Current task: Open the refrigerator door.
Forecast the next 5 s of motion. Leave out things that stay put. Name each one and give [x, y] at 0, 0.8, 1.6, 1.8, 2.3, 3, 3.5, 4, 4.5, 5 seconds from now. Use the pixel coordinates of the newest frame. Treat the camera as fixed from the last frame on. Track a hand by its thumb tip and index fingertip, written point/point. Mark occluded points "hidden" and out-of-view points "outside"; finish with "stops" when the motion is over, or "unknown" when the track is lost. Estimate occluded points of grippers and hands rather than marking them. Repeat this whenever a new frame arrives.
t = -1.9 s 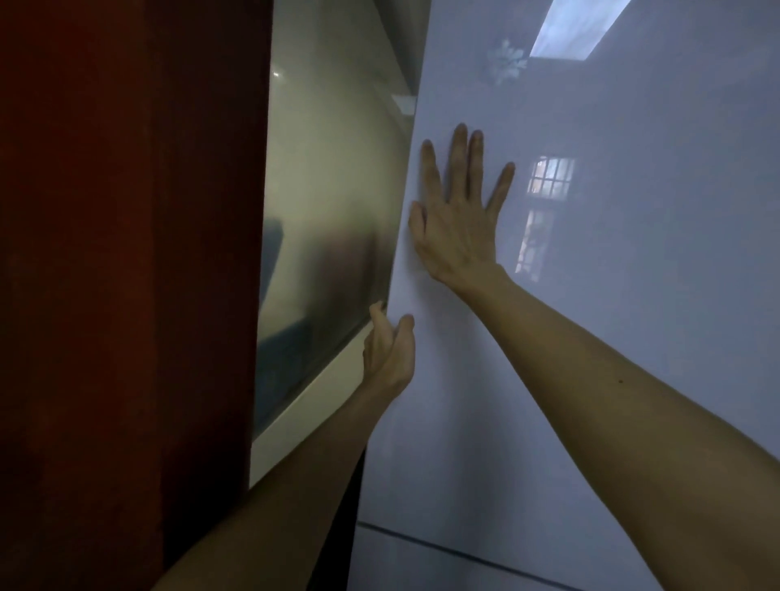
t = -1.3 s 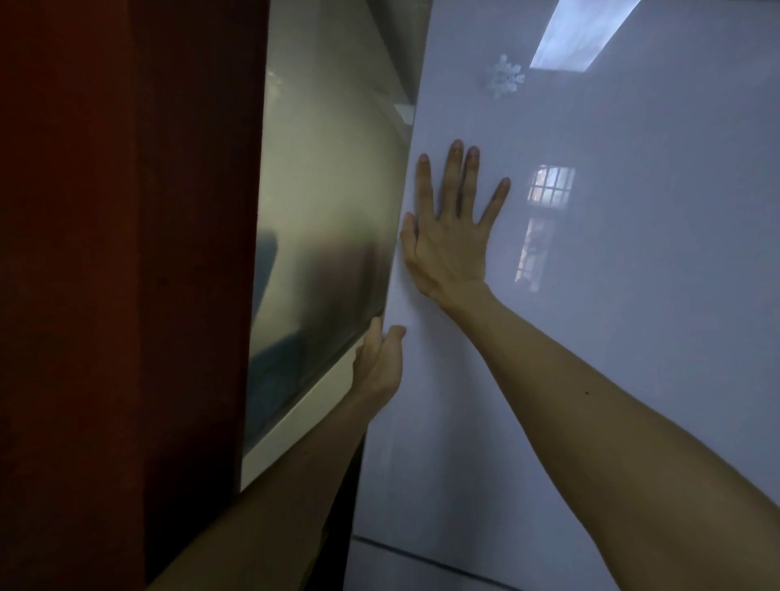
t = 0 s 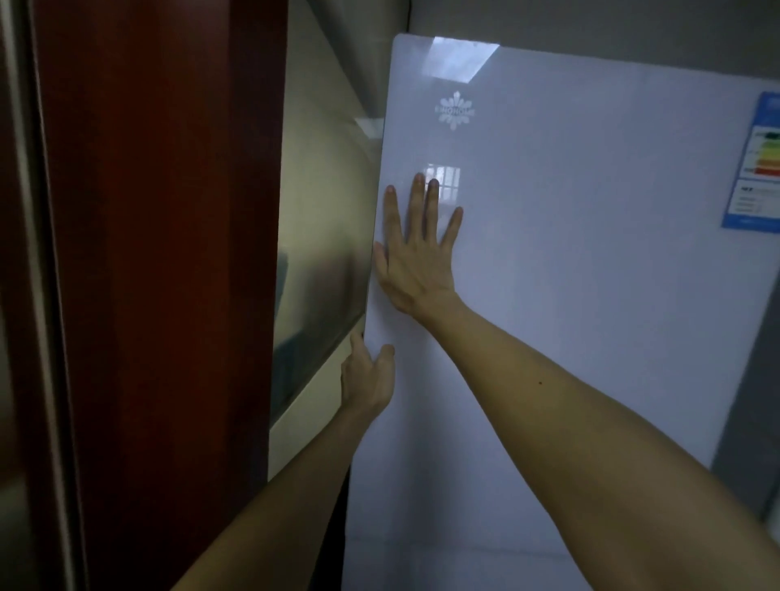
white refrigerator door: [561, 311] [776, 386] outside outside hidden outside outside outside outside outside
left hand: [385, 343]/[372, 330] [498, 486]/[441, 456] outside outside unknown
right hand: [378, 238]/[398, 188] [455, 270]/[529, 153] unknown

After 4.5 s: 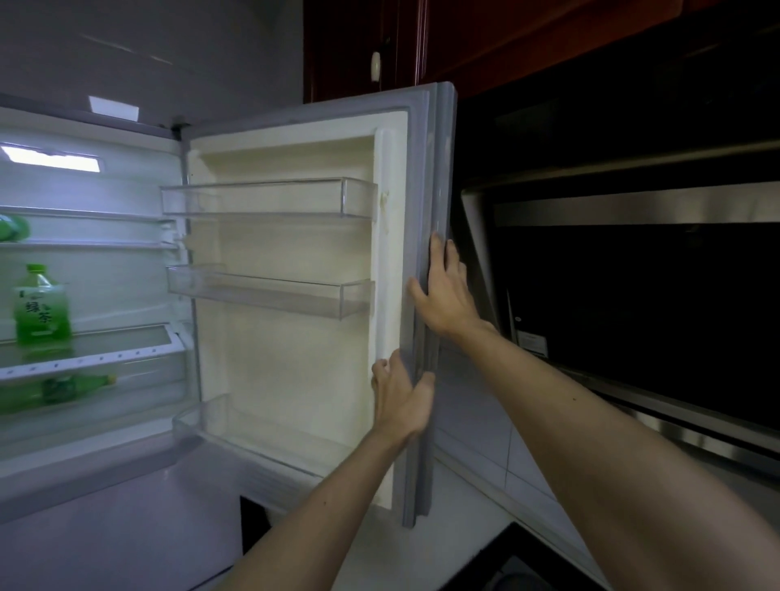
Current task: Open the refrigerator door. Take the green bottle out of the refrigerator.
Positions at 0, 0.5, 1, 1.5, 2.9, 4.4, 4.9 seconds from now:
white refrigerator door: [307, 299] [336, 290] stops
large green tea bottle: [41, 311] [41, 311] [41, 311] [41, 311] [41, 311] [36, 298] [30, 298]
green bottle cap: [35, 268] [35, 268] [35, 268] [35, 268] [35, 268] [32, 254] [26, 250]
left hand: [426, 372]/[404, 351] [290, 383]/[287, 377] outside outside outside [0, 310]/[30, 315] outside/[22, 317]
right hand: [412, 277]/[437, 230] [346, 341]/[351, 308] [123, 392]/[142, 356] [24, 374]/[39, 341] [32, 311]/[45, 290] [16, 289]/[39, 264] [9, 285]/[34, 260]

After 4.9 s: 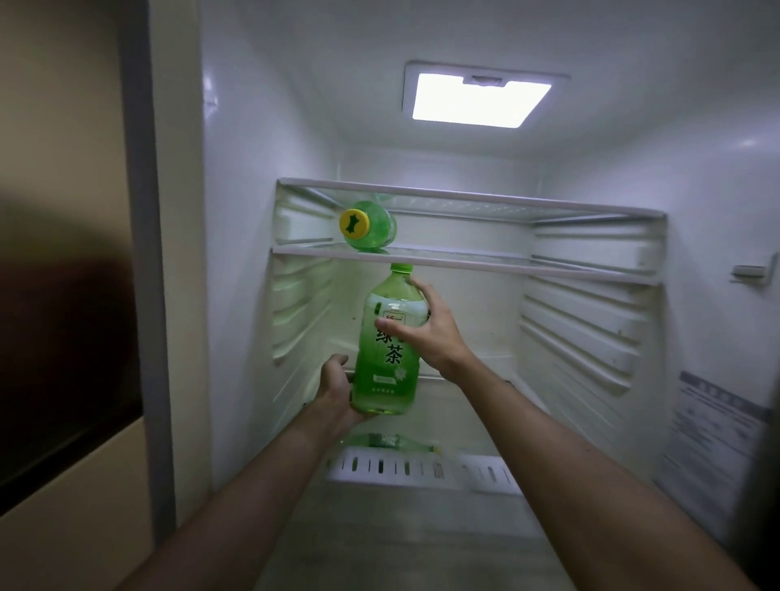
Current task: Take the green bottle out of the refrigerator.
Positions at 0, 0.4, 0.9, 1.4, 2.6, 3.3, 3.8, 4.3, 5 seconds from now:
large green tea bottle: [391, 345] [387, 374] [391, 421] outside hidden hidden hidden hidden hidden
green bottle cap: [401, 267] [393, 279] [404, 291] hidden hidden hidden hidden hidden hidden
left hand: [349, 358]/[378, 373] [338, 391]/[370, 408] [328, 438]/[368, 465] outside unknown
right hand: [375, 325]/[400, 281] [364, 353]/[401, 298] [357, 397]/[410, 309] outside/[497, 390] unknown

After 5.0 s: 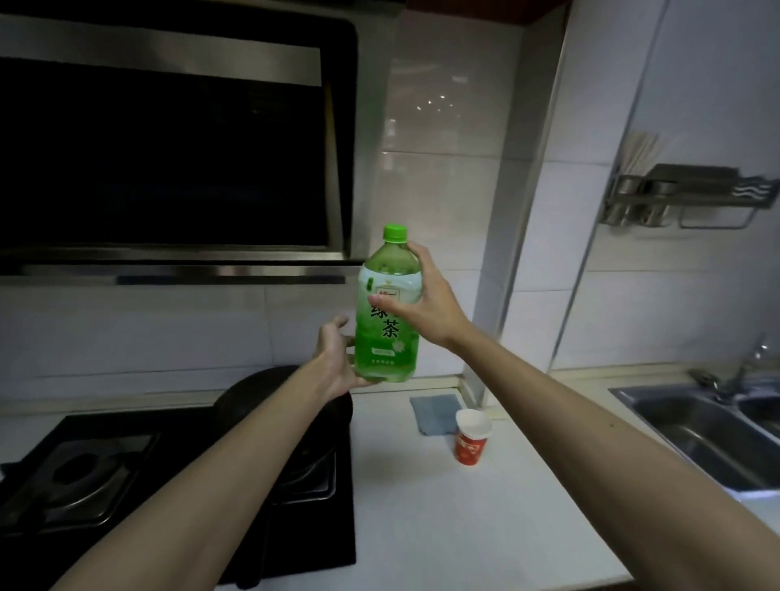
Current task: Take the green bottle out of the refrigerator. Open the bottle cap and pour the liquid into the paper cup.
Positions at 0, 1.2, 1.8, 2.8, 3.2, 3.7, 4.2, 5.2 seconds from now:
large green tea bottle: [389, 311] [443, 404] [443, 444] [434, 464] stops
green bottle cap: [395, 233] [461, 349] [456, 393] [441, 427] [444, 423] [447, 408] stops
left hand: [349, 321]/[377, 340] [411, 403]/[425, 421] [413, 446]/[428, 456] [409, 465]/[421, 459] [445, 483]/[428, 437] [452, 473]/[435, 441] stops
right hand: [369, 298]/[395, 247] [436, 398]/[454, 363] [438, 441]/[446, 409] [427, 475]/[436, 434] [432, 433]/[442, 410] [425, 418]/[446, 436] [425, 425]/[443, 440] [443, 449]/[425, 425]

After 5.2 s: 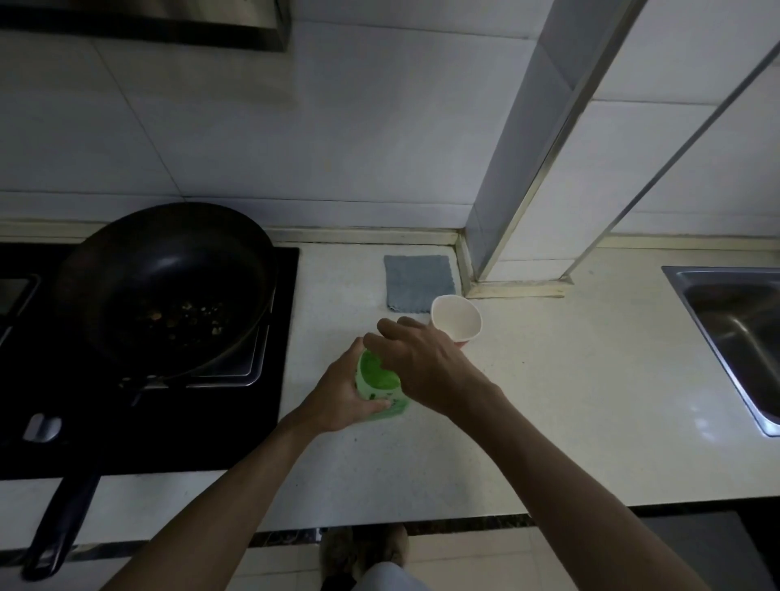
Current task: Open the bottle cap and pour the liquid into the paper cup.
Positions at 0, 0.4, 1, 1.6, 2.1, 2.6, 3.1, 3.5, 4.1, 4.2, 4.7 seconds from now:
large green tea bottle: [380, 384] [379, 383] [380, 384] [383, 381] [386, 379] [387, 379] [388, 376] [389, 374] [405, 335] [400, 318] [369, 282]
green bottle cap: [388, 347] [388, 346] [387, 344] [398, 335] [457, 398] [464, 419] stops
red and white paper cup: [456, 320] [456, 320] [456, 320] [456, 320] [456, 320] [456, 320] [448, 326] [446, 325] [480, 329] [484, 322] [474, 306]
left hand: [396, 401]/[385, 348] [395, 400]/[386, 345] [395, 401]/[384, 347] [396, 400]/[389, 344] [393, 403]/[383, 350] [394, 403]/[384, 350] [395, 403]/[384, 346] [401, 405]/[384, 350] [416, 360]/[397, 312] [412, 342]/[401, 289] [383, 302]/[402, 254]
right hand: [388, 375]/[366, 338] [363, 352]/[382, 308] [361, 338]/[387, 309] [400, 376]/[374, 340] [450, 409]/[455, 399] [451, 436]/[466, 409] [438, 345]/[472, 311] [430, 342]/[457, 309] [464, 351]/[494, 312] [468, 345]/[499, 305] [451, 330]/[488, 284]

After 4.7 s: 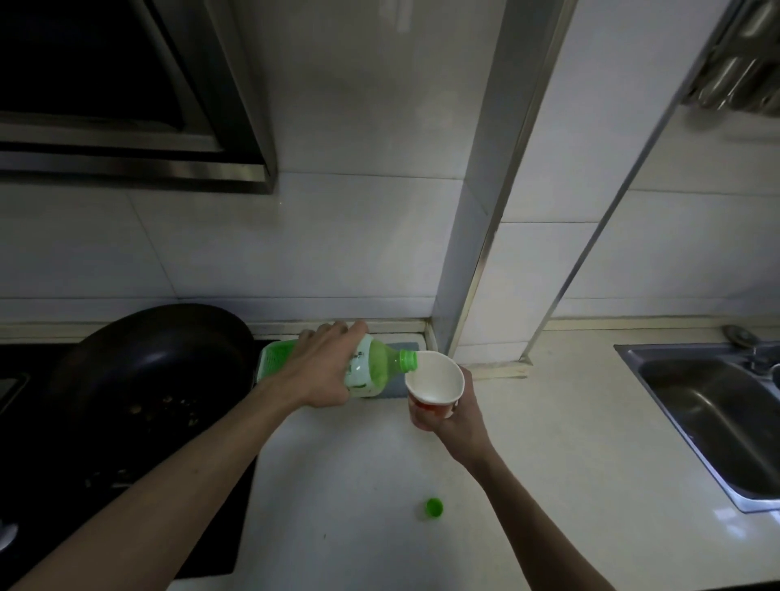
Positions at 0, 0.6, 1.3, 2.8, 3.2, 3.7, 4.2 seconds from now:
large green tea bottle: [331, 368] [329, 353] [324, 350] [329, 330] [327, 327] [317, 333] [346, 395]
red and white paper cup: [434, 388] [436, 394] [434, 399] [434, 400] [437, 403] [443, 402] [451, 398]
left hand: [344, 386]/[360, 343] [355, 377]/[382, 327] [357, 377]/[388, 318] [369, 364]/[398, 311] [360, 359]/[396, 309] [348, 361]/[378, 319] [357, 419]/[358, 360]
right hand: [408, 411]/[439, 367] [406, 414]/[439, 369] [405, 420]/[437, 377] [408, 425]/[437, 379] [409, 428]/[440, 382] [413, 425]/[446, 382] [422, 419]/[455, 379]

